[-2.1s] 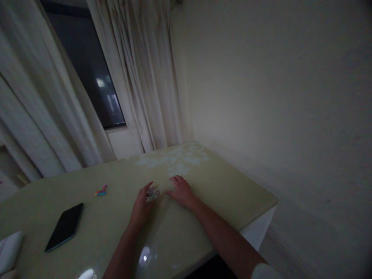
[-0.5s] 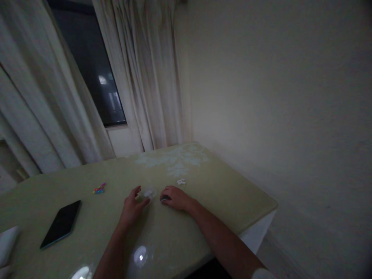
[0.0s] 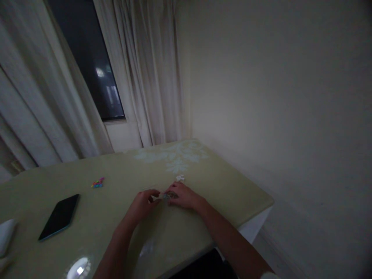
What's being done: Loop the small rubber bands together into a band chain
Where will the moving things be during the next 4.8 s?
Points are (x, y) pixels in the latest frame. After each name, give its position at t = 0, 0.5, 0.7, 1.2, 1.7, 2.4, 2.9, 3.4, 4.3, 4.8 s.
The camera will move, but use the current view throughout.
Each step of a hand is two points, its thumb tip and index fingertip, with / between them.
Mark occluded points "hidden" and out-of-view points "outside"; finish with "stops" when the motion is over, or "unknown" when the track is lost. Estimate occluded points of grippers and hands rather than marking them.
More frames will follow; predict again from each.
left hand: (160, 197)/(158, 195) (167, 198)/(166, 195) (167, 197)/(166, 195) (166, 196)/(165, 191) (169, 201)/(166, 193) (167, 194)/(165, 194) (161, 195)/(161, 192) (164, 195)/(163, 191) (168, 197)/(166, 196) (166, 193)/(164, 193)
right hand: (167, 205)/(163, 195) (167, 198)/(162, 195) (167, 194)/(164, 193) (167, 192)/(160, 190) (173, 200)/(168, 189) (168, 192)/(163, 192) (169, 204)/(167, 188) (168, 204)/(166, 191) (168, 198)/(164, 197) (167, 193)/(163, 193)

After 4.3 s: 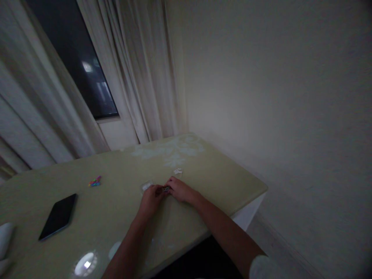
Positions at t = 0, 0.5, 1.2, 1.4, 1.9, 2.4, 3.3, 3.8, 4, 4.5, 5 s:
left hand: (167, 190)/(165, 189) (165, 187)/(163, 187) (163, 190)/(162, 186) (166, 193)/(164, 188) (166, 193)/(163, 192) (163, 195)/(165, 194) (165, 203)/(168, 202) (163, 202)/(168, 202) (163, 199)/(166, 201) (161, 201)/(163, 202) (160, 198)/(164, 195)
right hand: (168, 191)/(163, 191) (166, 187)/(162, 187) (164, 196)/(163, 180) (166, 198)/(163, 186) (166, 192)/(165, 192) (168, 185)/(165, 185) (171, 194)/(171, 194) (171, 202)/(171, 199) (171, 204)/(171, 200) stops

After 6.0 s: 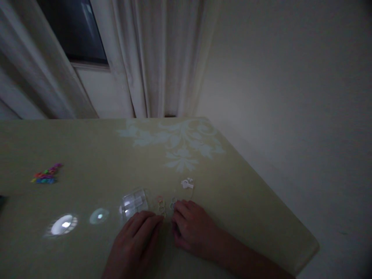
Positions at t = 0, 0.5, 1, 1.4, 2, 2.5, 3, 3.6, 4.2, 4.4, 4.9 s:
bunch of yellow rubber bands: hidden (161, 226) (154, 220) (160, 229) (156, 229) (162, 236) (159, 233) (158, 231) (162, 232) (161, 228) (159, 226)
left hand: (157, 227)/(163, 221) (154, 226)/(160, 220) (152, 218)/(152, 219) (160, 224)/(160, 220) (156, 224)/(158, 227) (162, 232)/(165, 236) (156, 230)/(160, 231) (155, 226)/(158, 230) (160, 229)/(163, 230) (156, 226)/(162, 225) (153, 225)/(161, 224)
right hand: (172, 228)/(173, 223) (164, 231)/(166, 224) (165, 227)/(166, 222) (172, 222)/(170, 224) (179, 232)/(176, 227) (173, 233)/(171, 229) (168, 224)/(166, 221) (170, 218)/(169, 221) (167, 216)/(167, 219) (168, 205)/(162, 202) (170, 208)/(168, 208)

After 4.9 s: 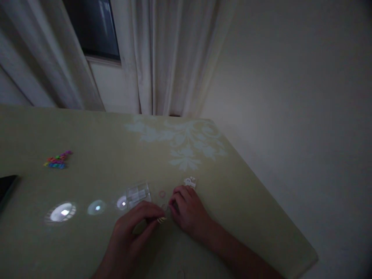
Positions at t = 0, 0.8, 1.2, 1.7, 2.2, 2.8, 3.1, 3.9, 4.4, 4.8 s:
bunch of yellow rubber bands: (161, 220) (162, 220) (164, 220) (135, 191) (133, 191) stops
bunch of pale pink rubber bands: hidden hidden hidden hidden hidden hidden (170, 221) (166, 224) (157, 212) (158, 217)
left hand: (156, 218)/(163, 218) (162, 219)/(165, 219) (159, 218)/(166, 216) (130, 194)/(134, 191) (121, 205)/(137, 187) (139, 221)/(156, 222) (145, 214)/(154, 217) (158, 222)/(171, 219) (155, 212)/(161, 206) (154, 214)/(163, 212)
right hand: (171, 205)/(170, 205) (165, 226)/(168, 220) (168, 223)/(167, 221) (169, 220)/(167, 219) (160, 228)/(159, 226) (163, 230)/(165, 229) (176, 228)/(172, 224) (168, 224)/(171, 227) (168, 211)/(164, 209) (171, 212)/(169, 211)

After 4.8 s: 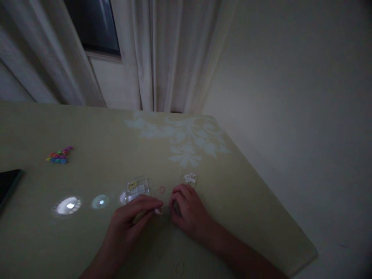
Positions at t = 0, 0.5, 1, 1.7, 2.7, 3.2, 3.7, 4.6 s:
bunch of pale pink rubber bands: (158, 212) (162, 215) (160, 214) (166, 225) (155, 207) (160, 214) (168, 223) (142, 193)
left hand: (153, 208)/(162, 206) (156, 214)/(161, 212) (156, 214)/(157, 213) (164, 219)/(166, 223) (152, 208)/(156, 203) (154, 211)/(162, 210) (160, 220)/(169, 221) (135, 206)/(152, 191)
right hand: (171, 206)/(169, 206) (167, 225)/(170, 223) (175, 262)/(178, 258) (173, 228)/(175, 226) (178, 214)/(179, 209) (177, 215)/(176, 213) (168, 222)/(170, 223) (161, 227)/(158, 219)

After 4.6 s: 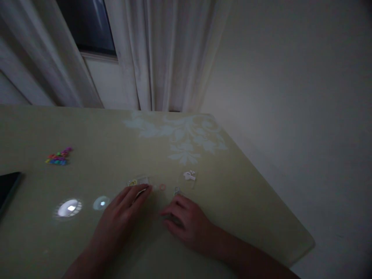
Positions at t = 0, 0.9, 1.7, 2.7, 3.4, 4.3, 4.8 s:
light blue rubber band: hidden hidden hidden (159, 209) (163, 216) (165, 218) (166, 219)
left hand: (136, 204)/(153, 190) (149, 203)/(152, 203) (155, 209)/(163, 213) (157, 206)/(163, 203) (160, 212)/(163, 214) (163, 215)/(168, 218) (163, 215)/(168, 218)
right hand: (162, 224)/(159, 216) (161, 231)/(163, 225) (172, 221)/(171, 213) (179, 193)/(176, 192) (180, 194)/(179, 193) (180, 197)/(180, 196) (180, 199)/(180, 199)

